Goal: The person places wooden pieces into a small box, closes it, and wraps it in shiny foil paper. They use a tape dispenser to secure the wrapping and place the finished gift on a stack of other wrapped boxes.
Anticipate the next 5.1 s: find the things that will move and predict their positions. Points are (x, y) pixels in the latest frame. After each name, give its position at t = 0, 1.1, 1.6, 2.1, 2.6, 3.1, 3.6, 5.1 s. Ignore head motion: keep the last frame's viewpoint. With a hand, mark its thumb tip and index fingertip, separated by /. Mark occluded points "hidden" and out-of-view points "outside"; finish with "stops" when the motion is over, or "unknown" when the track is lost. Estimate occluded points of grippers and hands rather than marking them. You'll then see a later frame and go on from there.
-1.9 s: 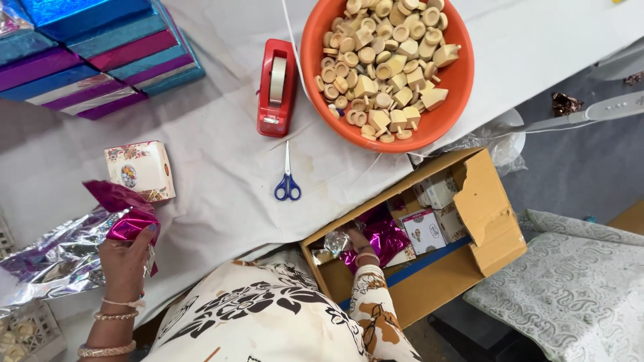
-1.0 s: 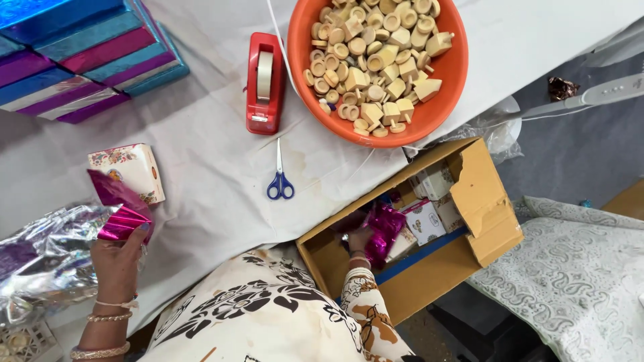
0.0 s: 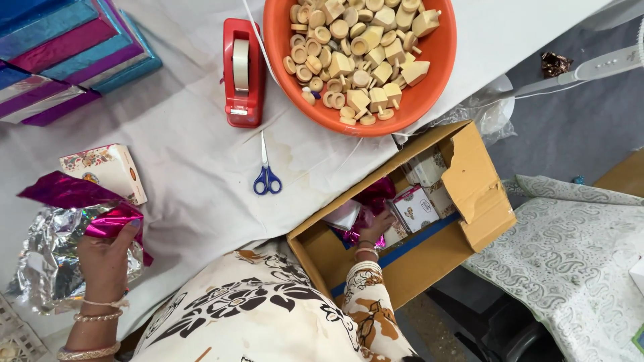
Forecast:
magenta and silver foil sheet: (80, 239) (61, 242) (67, 232) (77, 238) (84, 229) (58, 253) (41, 251) outside
crumpled magenta foil: (366, 216) (347, 243) stops
small cream floral box: (394, 232) (378, 235) (398, 211) (360, 229) (353, 240) stops
white box with magenta edge: (415, 209) (415, 209) (415, 209) (415, 209) (417, 210) (412, 216) (382, 223) (382, 223)
white box with purple side: (442, 199) (442, 199) (442, 199) (442, 199) (442, 199) (442, 199) (441, 207) (422, 190)
left hand: (133, 224)/(130, 222) (125, 232)/(123, 228) (130, 225)/(128, 227) (133, 226)/(132, 226) (135, 226)/(133, 227) (119, 229)/(118, 228) (108, 234)/(106, 233) (91, 209)/(93, 211)
right hand: (366, 215)/(390, 206) (397, 219)/(390, 228) (390, 214)/(406, 216) (367, 229)/(370, 227) (407, 223)/(420, 223) (406, 216)/(439, 213) (415, 194)/(431, 204) (434, 204)/(427, 199)

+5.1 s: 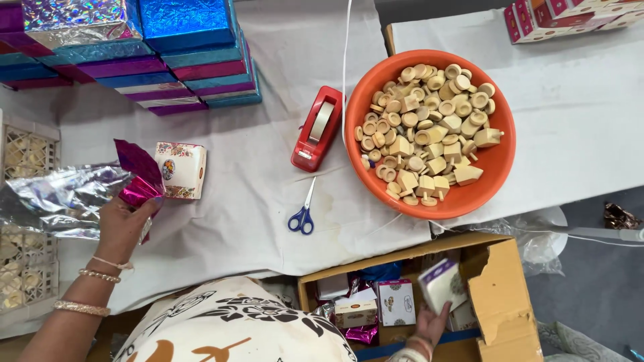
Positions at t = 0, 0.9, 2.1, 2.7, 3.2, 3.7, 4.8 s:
magenta and silver foil sheet: (86, 196) (123, 209) (138, 197) (171, 193) (151, 164) (164, 186) (154, 191)
white box with purple side: (443, 286) (444, 315) stops
left hand: (156, 202)/(156, 204) (219, 232)/(218, 227) (223, 235)/(235, 227) (221, 256)/(226, 254) (213, 209)/(197, 171) (214, 204)/(215, 183) (221, 203)/(225, 191)
right hand: (452, 305)/(446, 298) (288, 215)/(287, 197) (197, 199)/(215, 166) (249, 172)/(254, 165) (242, 177)/(252, 164) (258, 176)/(258, 169) (233, 204)/(235, 199)

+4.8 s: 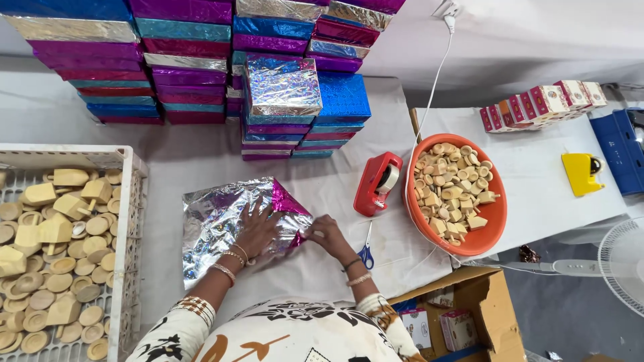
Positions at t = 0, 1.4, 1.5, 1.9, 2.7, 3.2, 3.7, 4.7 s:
magenta and silver foil sheet: (241, 226) (243, 231) (246, 230) (247, 226) (259, 228) (259, 228) (259, 228) (243, 225)
cream floral box with pink side: hidden (343, 208) (333, 201) (262, 200) (268, 219) (268, 221) (268, 221) (264, 212)
left hand: (277, 238)/(279, 227) (288, 253)/(285, 227) (293, 251)/(292, 219) (293, 240)/(291, 220) (264, 292)/(261, 286) (249, 337)/(256, 328) (247, 319)/(245, 316) (267, 223)/(261, 200)
right hand: (305, 238)/(306, 234) (354, 213)/(359, 200) (346, 208)/(350, 192) (278, 208)/(279, 188) (295, 232)/(288, 222) (319, 260)/(323, 240) (392, 261)/(410, 252) (280, 218)/(276, 209)

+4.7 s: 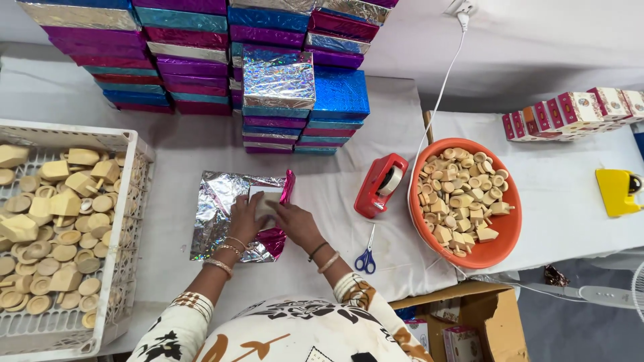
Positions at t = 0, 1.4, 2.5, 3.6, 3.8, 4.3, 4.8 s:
magenta and silver foil sheet: (241, 216) (258, 212) (250, 217) (248, 224) stops
cream floral box with pink side: (265, 206) (274, 210) (270, 216) (263, 218) (263, 218) (261, 220) (258, 223)
left hand: (265, 217)/(261, 193) (270, 241)/(282, 195) (269, 248)/(277, 201) (290, 295)/(305, 277) (278, 246)/(281, 239) (283, 189)/(274, 180) (266, 199)/(273, 194)
right hand: (276, 212)/(273, 203) (311, 228)/(308, 199) (297, 237)/(289, 199) (266, 239)/(261, 209) (269, 251)/(263, 229) (266, 262)/(256, 232) (265, 270)/(255, 237)

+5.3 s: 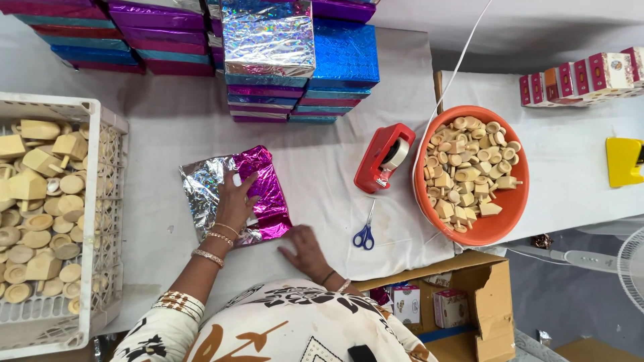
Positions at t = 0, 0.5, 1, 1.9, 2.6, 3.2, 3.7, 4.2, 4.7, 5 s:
left hand: (257, 199)/(256, 173) (257, 199)/(258, 173) (256, 197)/(258, 172) (255, 197)/(259, 174) (258, 198)/(256, 170) (253, 199)/(255, 176) (264, 220)/(253, 173) (266, 222)/(252, 173) (263, 227)/(252, 175) (261, 225)/(251, 173)
right hand: (279, 251)/(280, 238) (290, 238)/(287, 232) (298, 193)/(297, 187) (279, 145)/(275, 138) (275, 187)/(274, 176) (267, 223)/(259, 197) (267, 222)/(260, 198) (268, 224)/(264, 197) (369, 200)/(371, 195) (385, 179)/(387, 178)

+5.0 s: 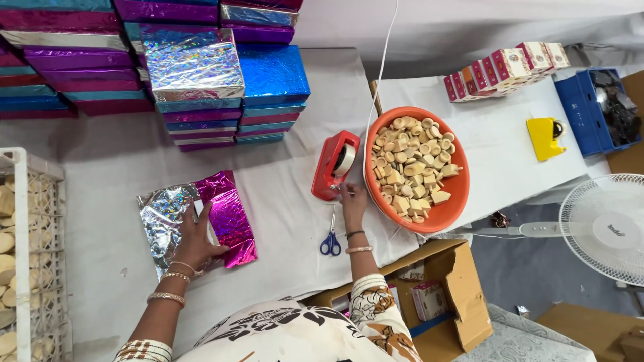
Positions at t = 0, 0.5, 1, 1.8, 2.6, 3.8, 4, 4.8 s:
left hand: (229, 251)/(211, 201) (230, 252)/(211, 202) (229, 253)/(210, 202) (234, 250)/(213, 203) (234, 251)/(215, 204) (235, 250)/(215, 201) (231, 250)/(215, 203) (227, 231)/(209, 200)
right hand: (344, 184)/(346, 183) (341, 186)/(340, 186) (340, 191)/(342, 190) (307, 217)/(306, 217) (225, 231)/(225, 228) (222, 231)/(221, 219) (224, 241)/(219, 225) (223, 245)/(227, 219)

